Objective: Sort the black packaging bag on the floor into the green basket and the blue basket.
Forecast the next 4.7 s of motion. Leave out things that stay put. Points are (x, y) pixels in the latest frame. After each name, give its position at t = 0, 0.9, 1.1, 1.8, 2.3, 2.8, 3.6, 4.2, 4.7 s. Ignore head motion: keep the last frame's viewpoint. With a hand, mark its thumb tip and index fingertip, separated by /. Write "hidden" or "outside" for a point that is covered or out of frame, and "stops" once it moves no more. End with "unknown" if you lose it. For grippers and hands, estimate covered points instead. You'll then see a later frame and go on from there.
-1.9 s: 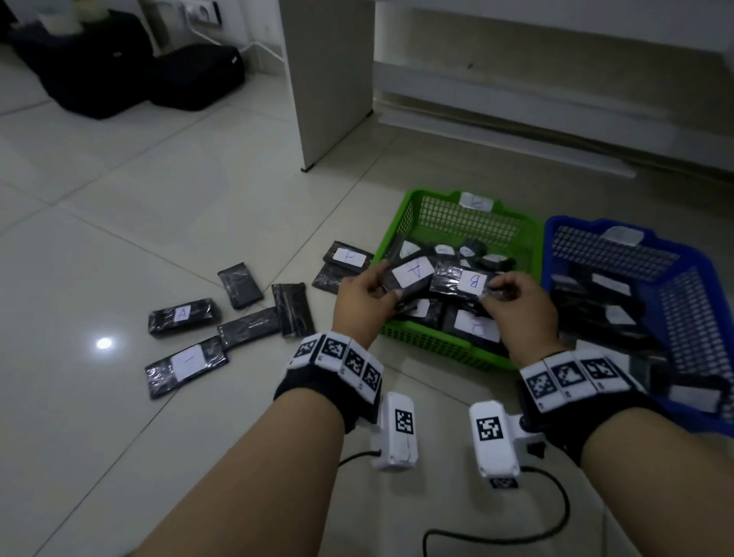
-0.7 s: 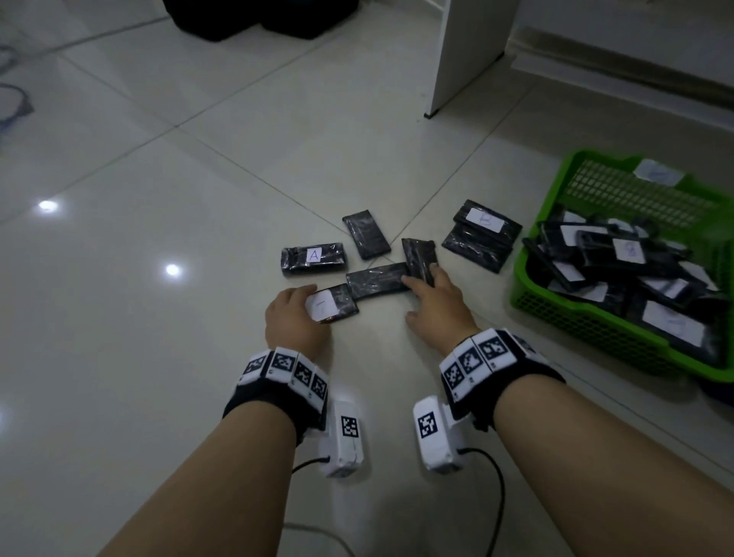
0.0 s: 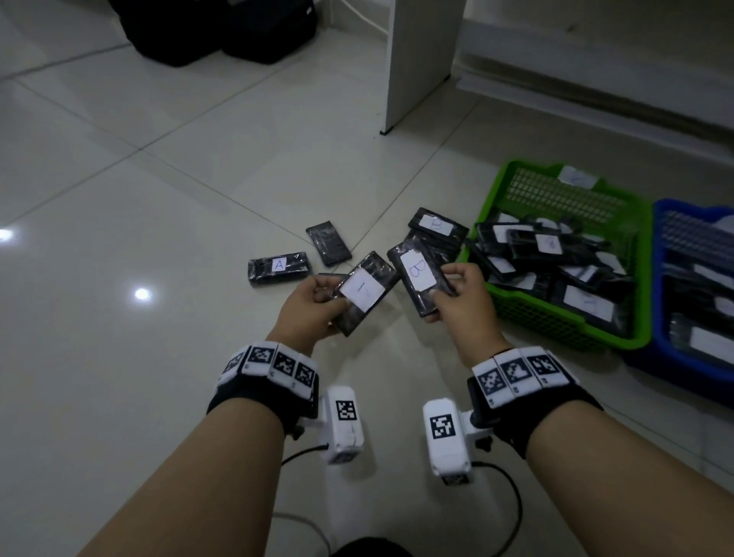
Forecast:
large black bag with square label: (362, 292) (569, 228) (636, 248) hidden hidden hidden hidden hidden hidden
black bag labeled B: (346, 286) (346, 286) (346, 286) (346, 286) (354, 288) (344, 252) (435, 191) (504, 209) (504, 209)
long black bag labeled B: (420, 273) hidden hidden (594, 239) stops
black bag labeled B: (438, 247) (438, 247) (438, 247) (438, 247) (438, 247) (410, 250) (493, 186) (543, 200) (542, 214)
left hand: (349, 304)/(346, 285) (570, 213)/(565, 195) (641, 222)/(637, 202) (555, 197)/(572, 189) (358, 287)/(358, 267) (344, 250)/(334, 241) (435, 193)/(428, 175) (465, 209)/(472, 204) (349, 259)/(339, 229)
right hand: (436, 293)/(446, 272) (653, 250)/(644, 236) (724, 271)/(715, 260) (632, 250)/(637, 223) (440, 237)/(426, 214) (413, 260)/(418, 236) (507, 187)/(513, 175) (546, 204)/(533, 194) (418, 227)/(426, 213)

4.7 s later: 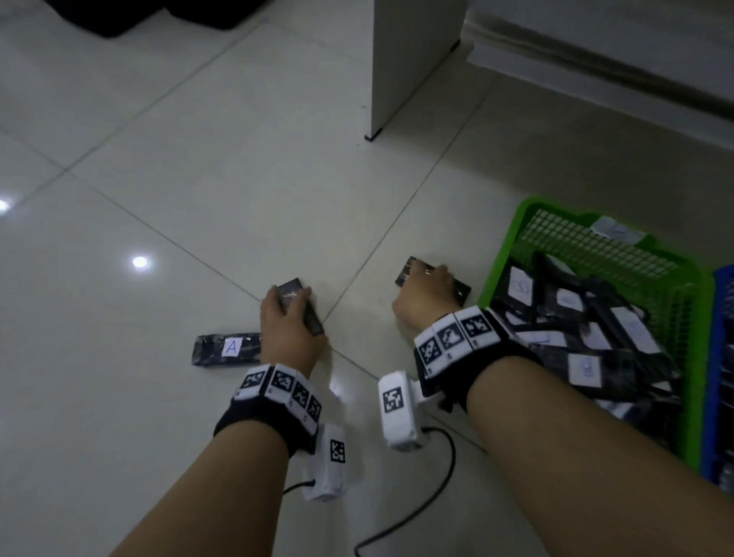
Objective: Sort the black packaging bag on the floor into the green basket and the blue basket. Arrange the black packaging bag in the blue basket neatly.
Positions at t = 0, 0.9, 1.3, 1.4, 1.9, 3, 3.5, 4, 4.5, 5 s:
narrow black bag with small A label: (229, 348) (229, 348) (229, 348) (229, 348) (229, 348) (229, 348) (229, 348) (246, 350) (495, 292) outside
small black bag labeled A: (299, 306) (329, 300) (428, 269) (458, 269) (505, 289) outside stops
black bag labeled B: (434, 279) (392, 299) (489, 273) (542, 277) (558, 267) stops
left hand: (321, 337)/(308, 293) (320, 312)/(319, 290) (427, 287)/(413, 256) (458, 288)/(439, 252) (506, 303)/(486, 268) (626, 359)/(653, 352) (258, 429)/(215, 397) (263, 432)/(206, 392) (440, 352)/(453, 333) outside
right hand: (407, 298)/(419, 270) (401, 290)/(408, 270) (534, 273)/(535, 240) (578, 280)/(589, 250) (611, 321)/(594, 297) (706, 436)/(724, 392) (334, 394)/(323, 345) (277, 362)/(259, 334) (540, 346)/(551, 300) outside

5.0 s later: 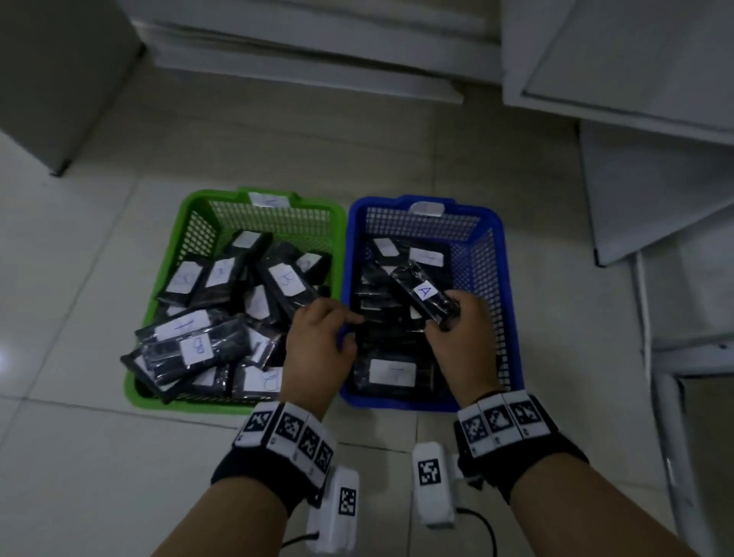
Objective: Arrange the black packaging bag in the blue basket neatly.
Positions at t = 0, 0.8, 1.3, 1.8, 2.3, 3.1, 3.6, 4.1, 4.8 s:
narrow black bag with small A label: (424, 292) (427, 304) (423, 310) (419, 319) hidden hidden (438, 340) (493, 288) (449, 287)
small black bag labeled A: (387, 248) (387, 248) (387, 248) (387, 248) (387, 248) (392, 273) (403, 266) (468, 271) hidden
black bag labeled A: (424, 257) (424, 257) (424, 257) (424, 257) (422, 283) (448, 286) (450, 288) hidden hidden
left hand: (347, 338)/(358, 322) (335, 356)/(351, 307) (344, 323)/(347, 284) (358, 298)/(364, 275) (393, 303)/(393, 267) (390, 303)/(394, 271) (396, 302)/(400, 269) (442, 317)/(455, 287) (418, 299)/(412, 267)
right hand: (431, 323)/(443, 298) (445, 351)/(454, 339) (429, 331)/(432, 304) (422, 304)/(415, 304) (430, 300)/(426, 299) (424, 301)/(421, 306) (453, 356)/(439, 329) (475, 296)/(487, 280) (439, 309)/(451, 277)

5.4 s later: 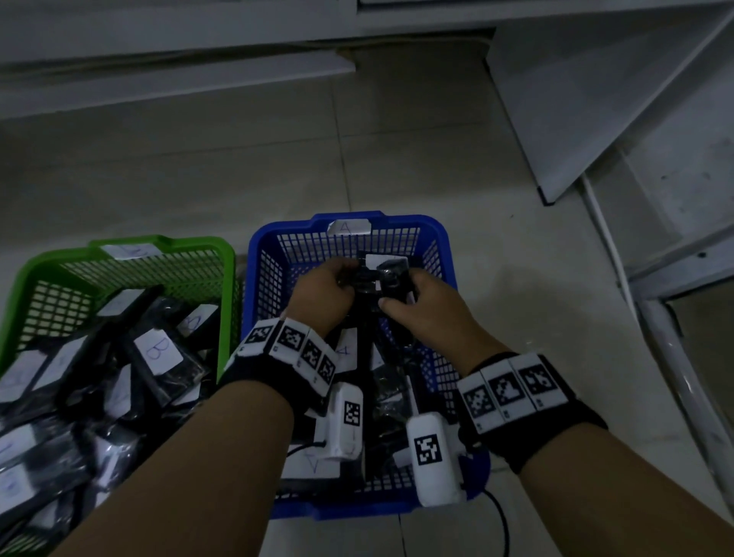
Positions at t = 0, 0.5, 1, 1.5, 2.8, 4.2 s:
black bag labeled A: (385, 262) (387, 278) stops
left hand: (347, 286)/(355, 263) (314, 291)/(326, 273) (312, 348)/(309, 338) (320, 348)/(306, 327) (327, 365)/(292, 320) (305, 434)/(306, 396)
right hand: (381, 298)/(387, 279) (378, 322)/(387, 294) (385, 355)/(394, 320) (377, 360)/(382, 325) (365, 400)/(372, 358) (350, 398)/(371, 394)

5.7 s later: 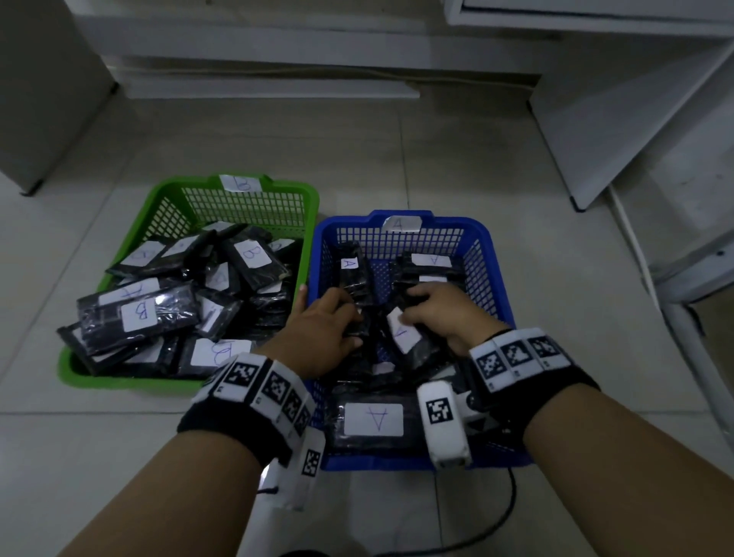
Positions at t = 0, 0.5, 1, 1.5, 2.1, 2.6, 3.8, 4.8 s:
black bag labeled A: (406, 333) (410, 342) (410, 342) (410, 342) (407, 338) (460, 325) (421, 325) (424, 325)
black bag labeled A: hidden hidden hidden hidden (443, 383) (437, 371) (451, 407) (451, 407)
left hand: (363, 335)/(362, 311) (363, 332)/(363, 312) (362, 332)/(363, 313) (363, 332)/(364, 313) (380, 340)/(379, 310) (410, 350)/(424, 322) (399, 318)/(401, 304) (365, 350)/(354, 319)
right hand: (402, 314)/(410, 289) (422, 297)/(423, 262) (440, 278)/(428, 263) (438, 272)/(431, 258) (402, 353)/(415, 321) (472, 327)/(470, 332) (436, 357)/(422, 305) (445, 337)/(422, 305)

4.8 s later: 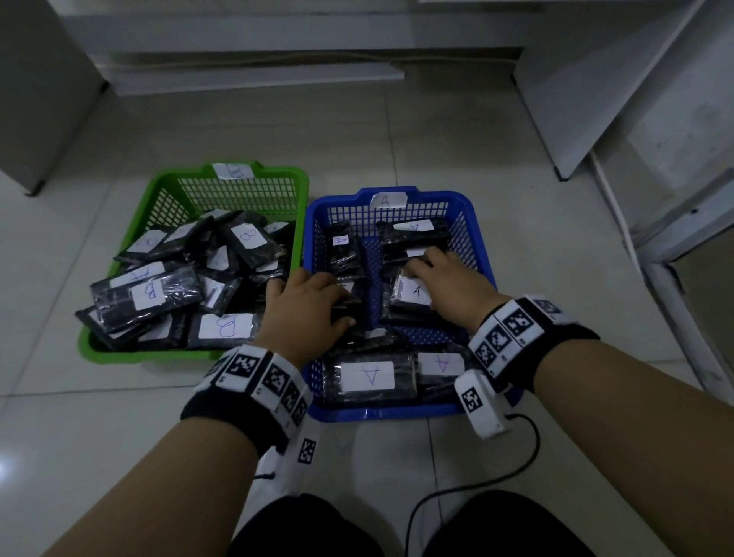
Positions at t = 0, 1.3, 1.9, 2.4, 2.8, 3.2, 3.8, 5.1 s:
wide black bag labeled A: (368, 377) (428, 315) (437, 358) (404, 357) (375, 356) (426, 352) hidden (413, 327)
left hand: (357, 317)/(347, 290) (343, 349)/(348, 329) (338, 359)/(352, 354) (338, 354)/(353, 351) (329, 352)/(344, 337) (340, 366)/(354, 352) (356, 358)/(369, 346) (347, 350)/(347, 314)
right hand: (433, 303)/(410, 275) (450, 317)/(438, 312) (442, 383)/(436, 335) (376, 344)/(388, 328) (386, 326)/(390, 325) (443, 324)/(422, 329) (408, 352)/(385, 346) (430, 336)/(414, 274)

